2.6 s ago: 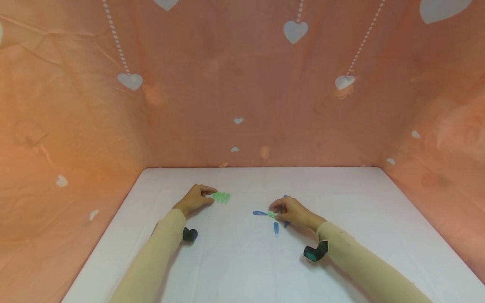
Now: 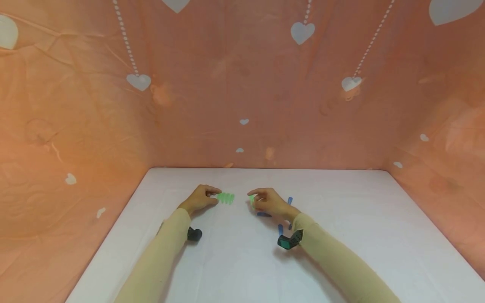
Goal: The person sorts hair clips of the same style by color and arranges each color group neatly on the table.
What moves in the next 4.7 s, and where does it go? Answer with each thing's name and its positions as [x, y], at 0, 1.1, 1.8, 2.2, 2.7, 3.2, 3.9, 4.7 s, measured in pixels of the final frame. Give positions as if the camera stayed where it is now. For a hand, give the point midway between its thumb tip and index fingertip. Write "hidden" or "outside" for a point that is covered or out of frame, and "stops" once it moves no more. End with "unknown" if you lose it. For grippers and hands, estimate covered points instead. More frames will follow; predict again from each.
green hair clip: [252, 199] [237, 198] stops
right hand: [247, 201] [233, 197] stops

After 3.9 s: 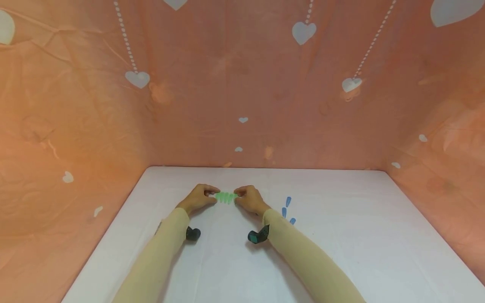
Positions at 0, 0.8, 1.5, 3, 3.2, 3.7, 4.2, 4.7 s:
left hand: [215, 196] [215, 196] [215, 196] [216, 189] [218, 191] [233, 198] [250, 209] [256, 215]
right hand: [232, 197] [232, 196] [231, 196] [249, 188] [255, 188] [269, 191] [280, 204] [282, 211]

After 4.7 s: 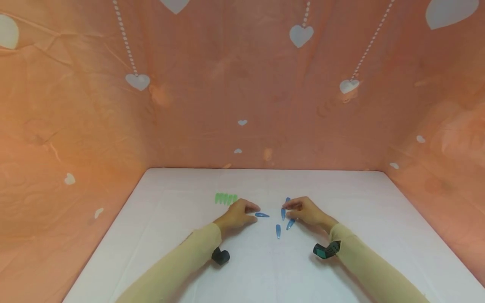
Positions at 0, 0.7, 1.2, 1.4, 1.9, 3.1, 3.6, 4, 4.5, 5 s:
blue hair clip: [261, 215] [262, 215] [261, 211] [260, 208] [253, 212] [224, 207] [215, 212] stops
left hand: [256, 216] [257, 217] [257, 211] [256, 208] [252, 208] [221, 207] [214, 213] stops

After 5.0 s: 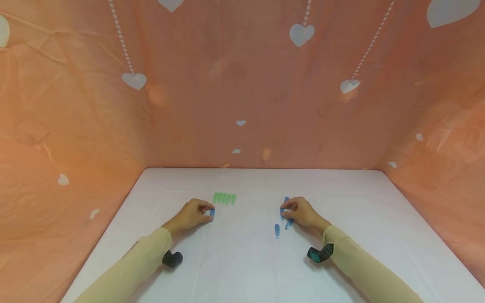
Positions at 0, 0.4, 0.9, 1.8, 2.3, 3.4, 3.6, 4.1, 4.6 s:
blue hair clip: [282, 213] [282, 212] [282, 212] [276, 210] [264, 210] [236, 210] [231, 211] [222, 212] [219, 212]
right hand: [279, 212] [279, 212] [277, 214] [272, 210] [261, 208] [232, 212] [226, 212] [216, 212] [214, 214]

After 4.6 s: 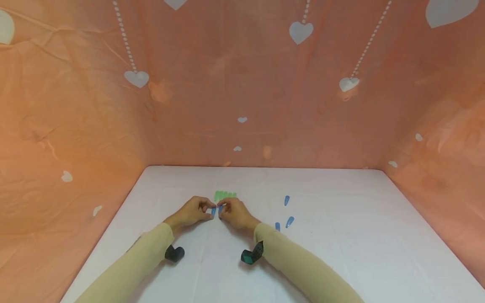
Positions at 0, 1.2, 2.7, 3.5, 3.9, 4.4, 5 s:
right hand: [215, 212] [215, 214] [216, 212] [226, 206] [240, 205] [260, 200] [279, 197]

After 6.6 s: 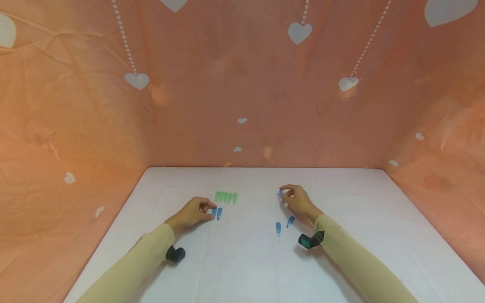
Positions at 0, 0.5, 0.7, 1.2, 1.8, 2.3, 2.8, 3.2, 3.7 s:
blue hair clip: [281, 194] [269, 196] [265, 197] [253, 201] [234, 207] [227, 209] stops
right hand: [279, 194] [266, 196] [262, 198] [250, 202] [231, 209] [224, 210] stops

